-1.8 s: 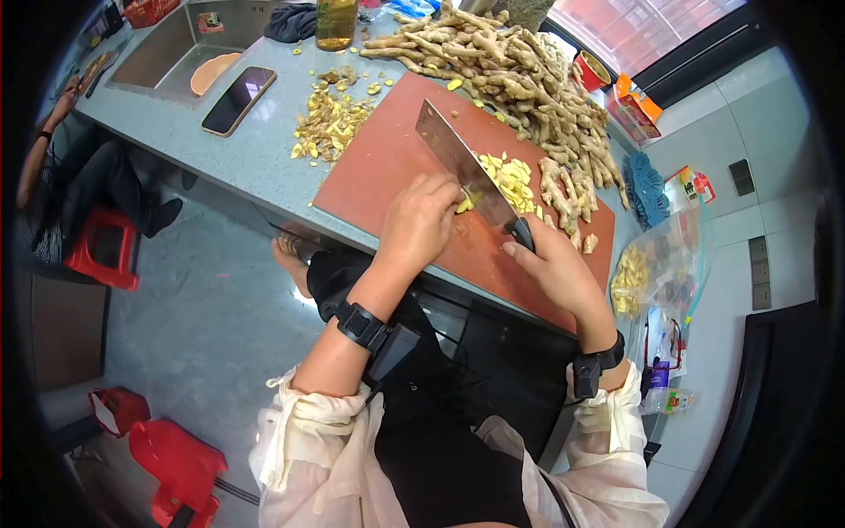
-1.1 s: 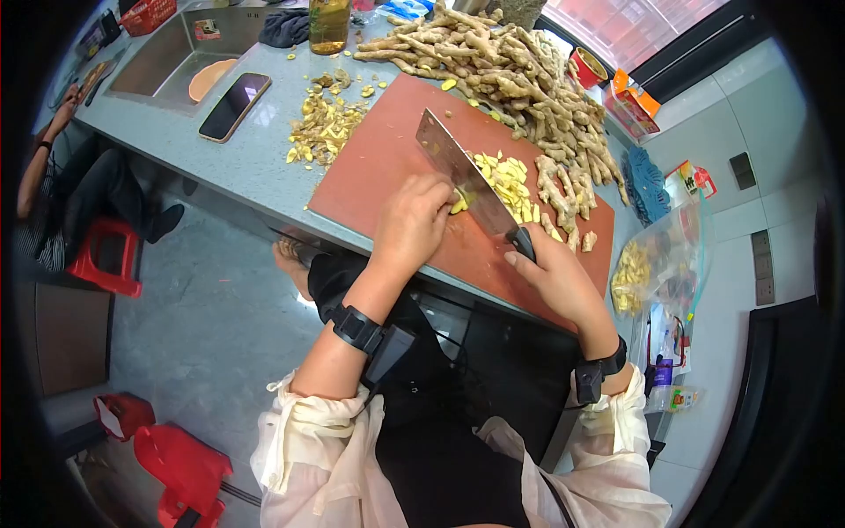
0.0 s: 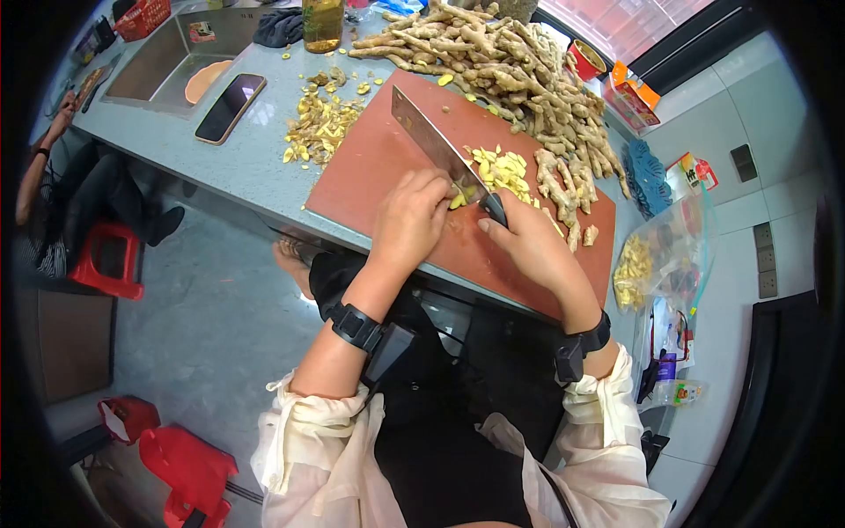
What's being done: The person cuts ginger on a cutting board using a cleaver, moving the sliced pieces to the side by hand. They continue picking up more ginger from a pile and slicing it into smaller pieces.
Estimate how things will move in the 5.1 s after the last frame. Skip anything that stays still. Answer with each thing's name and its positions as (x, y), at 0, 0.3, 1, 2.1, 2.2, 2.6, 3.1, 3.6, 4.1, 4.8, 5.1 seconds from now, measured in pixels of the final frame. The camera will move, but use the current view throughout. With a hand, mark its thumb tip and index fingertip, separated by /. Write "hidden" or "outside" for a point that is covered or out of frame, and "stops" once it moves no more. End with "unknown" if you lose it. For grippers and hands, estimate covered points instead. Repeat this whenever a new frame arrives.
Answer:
steel cleaver with black handle: (444, 150) (465, 174) (448, 155) (481, 185) (480, 184) (480, 182) (478, 183) (474, 185) (467, 179) (459, 173) (453, 170)
right hand: (481, 225)/(494, 212) (500, 248)/(511, 233) (485, 225)/(498, 214) (520, 264)/(526, 245) (520, 264)/(525, 244) (519, 264)/(527, 244) (519, 264)/(527, 245) (515, 264)/(527, 248) (508, 260)/(524, 246) (500, 252)/(517, 239) (491, 244)/(507, 230)

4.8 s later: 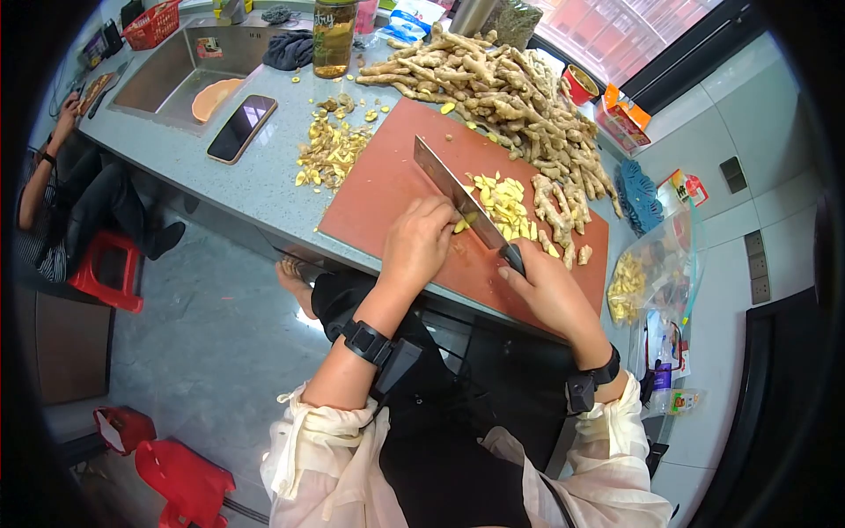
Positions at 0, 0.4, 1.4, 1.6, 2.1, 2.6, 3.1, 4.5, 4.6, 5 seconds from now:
steel cleaver with black handle: (463, 199) (457, 196) (474, 203) (473, 202) (466, 198) (466, 199) (467, 200) (459, 191) (452, 183) (468, 206)
right hand: (501, 273)/(517, 260) (493, 265)/(507, 252) (512, 277)/(517, 260) (510, 278)/(519, 261) (503, 271)/(517, 261) (502, 273)/(518, 260) (501, 274)/(517, 263) (493, 262)/(506, 250) (486, 255)/(498, 244) (502, 276)/(515, 265)

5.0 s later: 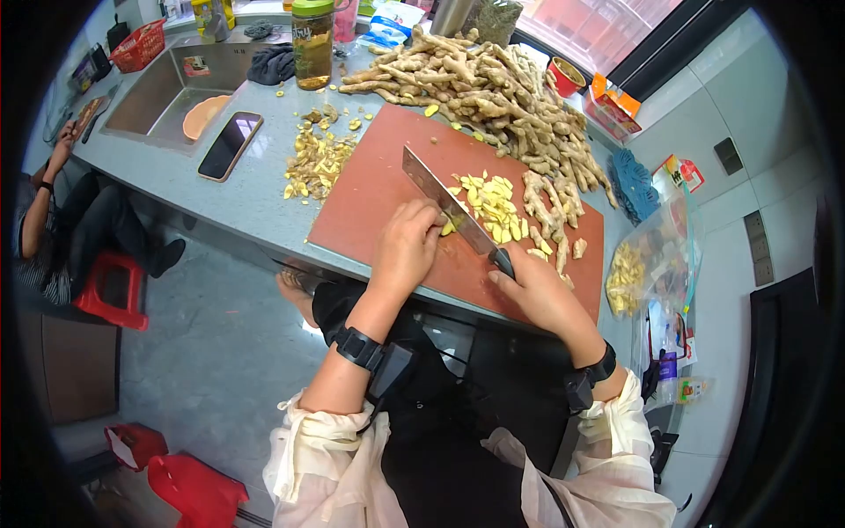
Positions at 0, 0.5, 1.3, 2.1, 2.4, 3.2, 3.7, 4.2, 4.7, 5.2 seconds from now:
steel cleaver with black handle: (454, 207) (449, 203) (466, 213) (451, 204) (458, 210) (461, 205) (459, 205) (450, 203) (437, 188) (445, 201)
right hand: (492, 275)/(505, 263) (485, 270)/(496, 257) (507, 286)/(513, 268) (491, 277)/(505, 261) (498, 281)/(513, 268) (502, 279)/(507, 260) (499, 279)/(510, 264) (489, 274)/(504, 262) (478, 262)/(494, 250) (486, 270)/(501, 257)

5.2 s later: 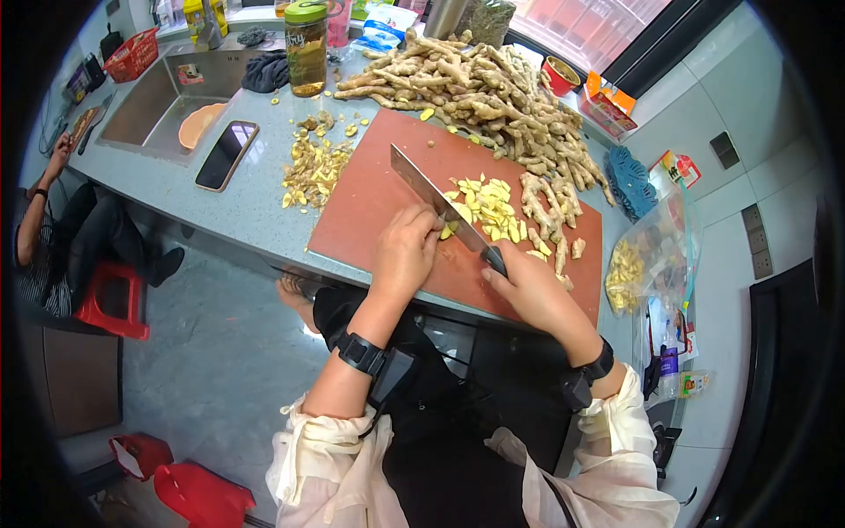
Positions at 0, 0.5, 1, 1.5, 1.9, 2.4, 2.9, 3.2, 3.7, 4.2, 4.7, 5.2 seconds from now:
steel cleaver with black handle: (444, 206) (450, 213) (442, 208) (442, 189) (530, 206) (535, 208) (524, 204) (518, 203) (526, 206) (514, 206) stops
left hand: (436, 232)/(436, 226) (436, 233)/(435, 228) (435, 233)/(435, 228) (434, 231)/(433, 227) (434, 231)/(431, 224) (433, 230)/(426, 216) (432, 237)/(420, 224) (438, 243)/(427, 221) (443, 242)/(440, 213) stops
right hand: (486, 273)/(500, 260) (492, 282)/(504, 266) (482, 274)/(495, 259) (466, 254)/(480, 243) (517, 266)/(508, 260) (517, 271)/(511, 259) (509, 281)/(504, 261) (509, 283)/(504, 261) (509, 282)/(505, 261) (499, 281)/(496, 261) stops

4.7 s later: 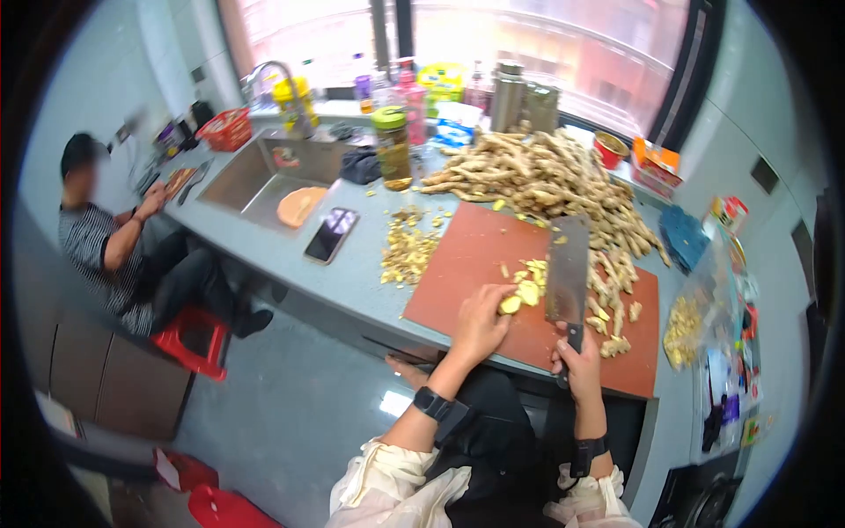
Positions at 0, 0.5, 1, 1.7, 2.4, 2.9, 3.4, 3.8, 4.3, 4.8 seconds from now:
steel cleaver with black handle: (568, 279) (566, 280) (564, 279) (566, 279) (562, 280) (541, 286) (536, 296) (525, 293) (515, 287) (526, 292)
left hand: (506, 313)/(512, 286) (501, 314)/(509, 288) (503, 314)/(510, 290) (507, 318)/(513, 289) (503, 315)/(512, 301) (502, 320)/(506, 312) stops

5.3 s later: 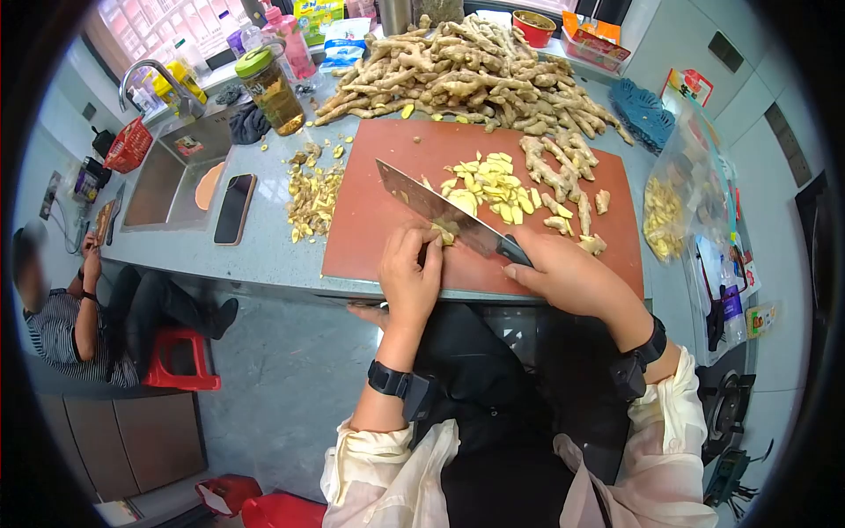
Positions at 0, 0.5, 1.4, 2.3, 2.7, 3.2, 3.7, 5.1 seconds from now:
steel cleaver with black handle: (445, 213) (437, 203) (444, 210) (450, 214) (446, 215) (441, 215) (425, 205) (411, 211)
right hand: (508, 270)/(510, 247) (491, 262)/(498, 246) (509, 273)/(518, 255) (507, 277)/(512, 258) (514, 280)/(511, 257) (504, 278)/(515, 262) (485, 266)/(495, 248) (472, 266)/(478, 248)

